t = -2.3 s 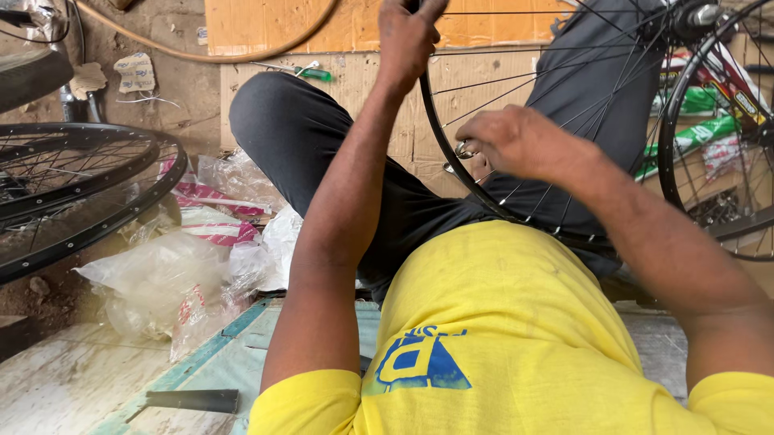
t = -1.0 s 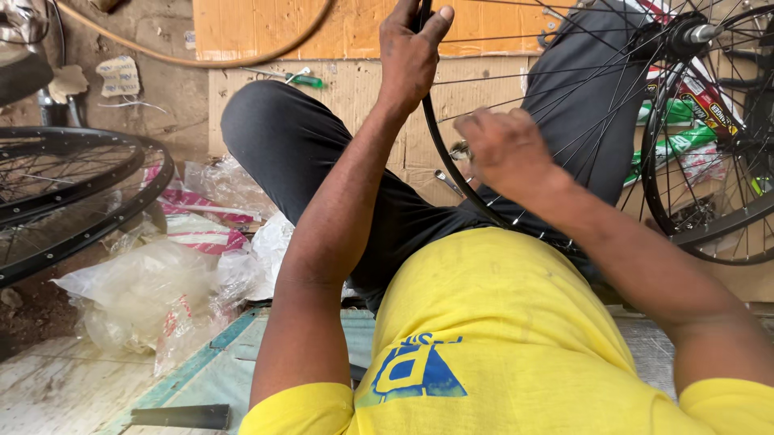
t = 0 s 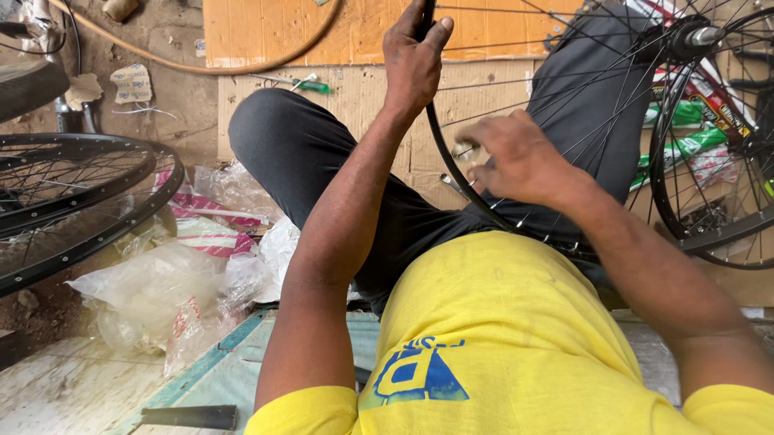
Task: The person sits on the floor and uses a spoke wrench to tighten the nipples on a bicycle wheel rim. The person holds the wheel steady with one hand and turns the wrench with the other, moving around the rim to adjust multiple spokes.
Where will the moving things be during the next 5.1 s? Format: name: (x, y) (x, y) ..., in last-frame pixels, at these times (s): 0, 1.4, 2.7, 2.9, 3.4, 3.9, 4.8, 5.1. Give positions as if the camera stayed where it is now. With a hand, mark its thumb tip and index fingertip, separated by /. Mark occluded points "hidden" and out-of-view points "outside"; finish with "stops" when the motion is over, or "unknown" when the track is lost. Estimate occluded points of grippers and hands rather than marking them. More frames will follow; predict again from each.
black spoked bicycle wheel: (675, 42) (667, 52) (653, 61) (652, 61) (662, 52) stops
round metal spoke wrench: (464, 150) (471, 167) (472, 166) (469, 169) (472, 168) (468, 168) (483, 162) (474, 161)
left hand: (445, 21)/outside (451, 16)/outside (438, 24)/(437, 40) (439, 23)/(440, 39) (442, 20)/(439, 39) (443, 20)/(443, 34) (443, 19)/(444, 30) (442, 17)/(434, 43)
right hand: (469, 176)/(459, 149) (475, 178)/(465, 148) (471, 182)/(469, 166) (487, 164)/(486, 155) (479, 184)/(486, 156) (484, 166)/(486, 158) (486, 163)/(498, 150) (482, 174)/(479, 162)

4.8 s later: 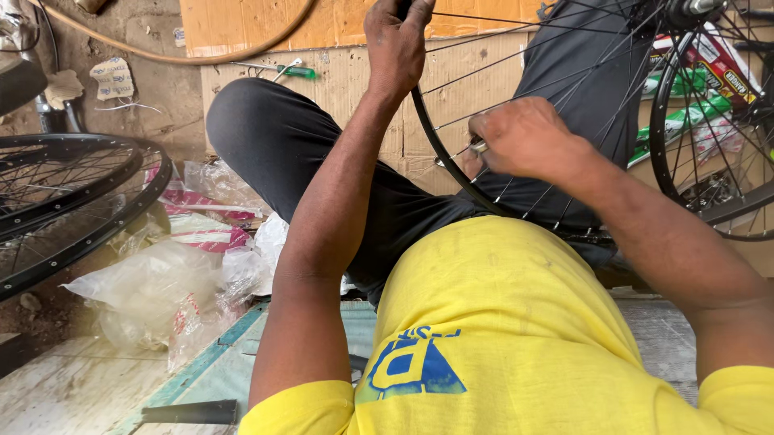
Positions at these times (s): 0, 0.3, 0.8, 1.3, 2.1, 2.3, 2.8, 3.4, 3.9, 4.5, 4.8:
black spoked bicycle wheel: (665, 17) (664, 19) (664, 19) (670, 16) (668, 17) (669, 24) (653, 15) (647, 15) (641, 5) (591, 35) (656, 30)
round metal spoke wrench: (476, 146) (466, 146) (473, 152) (474, 153) (480, 148) (468, 157) (459, 153) (456, 152) (452, 148) (447, 142) (445, 139)
left hand: outside/(430, 8) outside/(420, 23) outside/(428, 21) outside (431, 6)/outside (433, 10)/outside (422, 2)/outside (420, 8)/outside (404, 14)/outside (393, 33)/outside (426, 6)/outside
right hand: (479, 147)/(491, 133) (475, 159)/(472, 147) (465, 160)/(479, 149) (469, 160)/(478, 147) (486, 151)/(490, 142) (476, 161)/(468, 149) (467, 170)/(464, 157) (461, 168)/(438, 150) (455, 165)/(458, 162) (467, 152)/(461, 144) (465, 148)/(454, 135)

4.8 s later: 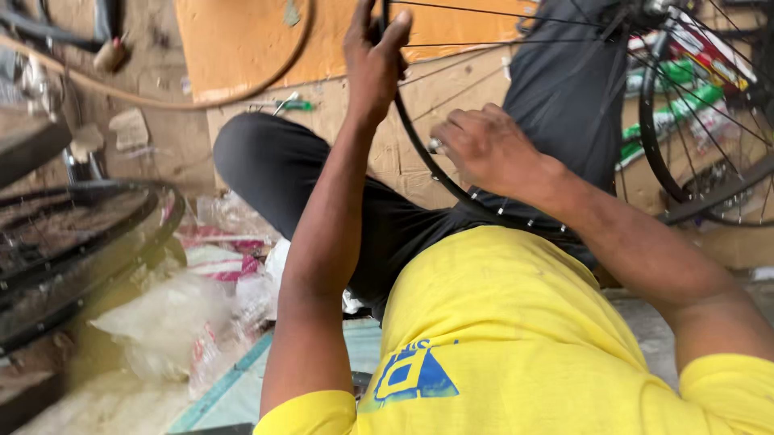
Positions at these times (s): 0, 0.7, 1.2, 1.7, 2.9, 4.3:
black spoked bicycle wheel: (631, 17) (620, 17) (617, 13) (607, 8) (616, 13) (616, 17)
round metal spoke wrench: (435, 145) (452, 165) (447, 165) (442, 164) (447, 165) (456, 163)
left hand: (403, 21)/outside (394, 23)/(399, 46) (390, 14)/(391, 46) (385, 10)/(381, 42) (386, 15)/(390, 28) (388, 21)/(398, 22)
right hand: (456, 152)/(444, 141) (453, 176)/(451, 146) (457, 166)/(453, 151) (456, 167)/(454, 151) (457, 168)/(449, 143) (464, 162)/(460, 154)

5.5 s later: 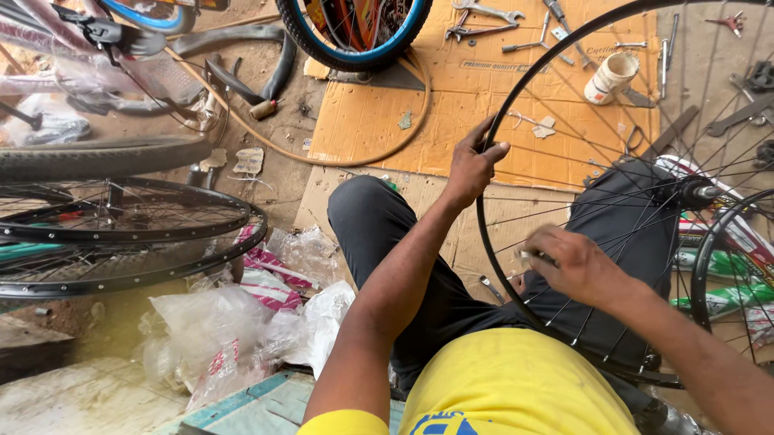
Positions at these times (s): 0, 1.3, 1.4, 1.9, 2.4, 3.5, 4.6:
round metal spoke wrench: (532, 255) (508, 255) (508, 254) (505, 259) (509, 258) (508, 252) (505, 259)
left hand: (506, 146)/(496, 115) (504, 145)/(492, 114) (503, 145)/(493, 115) (506, 147)/(498, 117) (508, 147)/(498, 118) (500, 141)/(500, 155) (496, 144)/(491, 162)
right hand: (532, 263)/(532, 251) (513, 269)/(506, 253) (513, 268)/(507, 248) (524, 259)/(512, 238) (512, 272)/(508, 248) (511, 268)/(506, 242) (516, 275)/(519, 253)

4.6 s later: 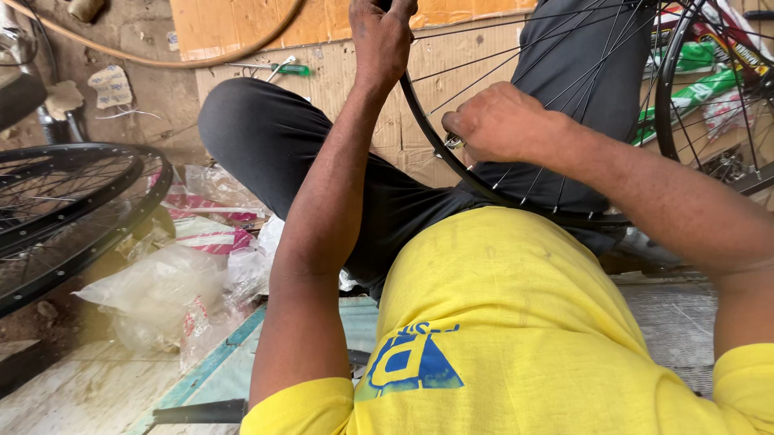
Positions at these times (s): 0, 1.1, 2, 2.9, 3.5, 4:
black spoked bicycle wheel: (647, 7) (643, 17) outside outside outside outside
round metal spoke wrench: (452, 140) (470, 116) (461, 128) (460, 134) (456, 138) (443, 151)
left hand: outside/(407, 17) (402, 0)/(409, 8) outside/(414, 18) outside outside outside
right hand: (469, 155)/(467, 128) (483, 111)/(482, 113) (471, 151)/(459, 130) (461, 148)/(459, 124) (470, 142)/(465, 121) (449, 151)/(454, 143)

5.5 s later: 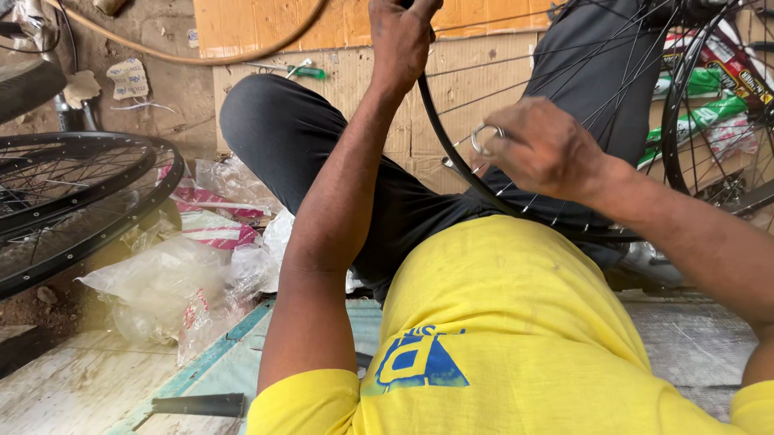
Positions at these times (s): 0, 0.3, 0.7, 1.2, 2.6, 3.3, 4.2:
black spoked bicycle wheel: (677, 12) (672, 24) (670, 13) (688, 0) (684, 8) (691, 0) (676, 22)
round metal spoke wrench: (486, 139) (485, 162) (485, 163) (488, 116) (471, 146) (472, 146) (458, 149)
left hand: outside/(434, 7) (420, 5)/outside outside/(434, 10) (438, 15)/outside outside outside outside/(433, 10)
right hand: (482, 150)/(496, 144) (501, 152)/(483, 149) (490, 170)/(483, 160) (504, 131)/(494, 120) (480, 144)/(480, 128) (479, 156)/(477, 132) (474, 142)/(472, 130)

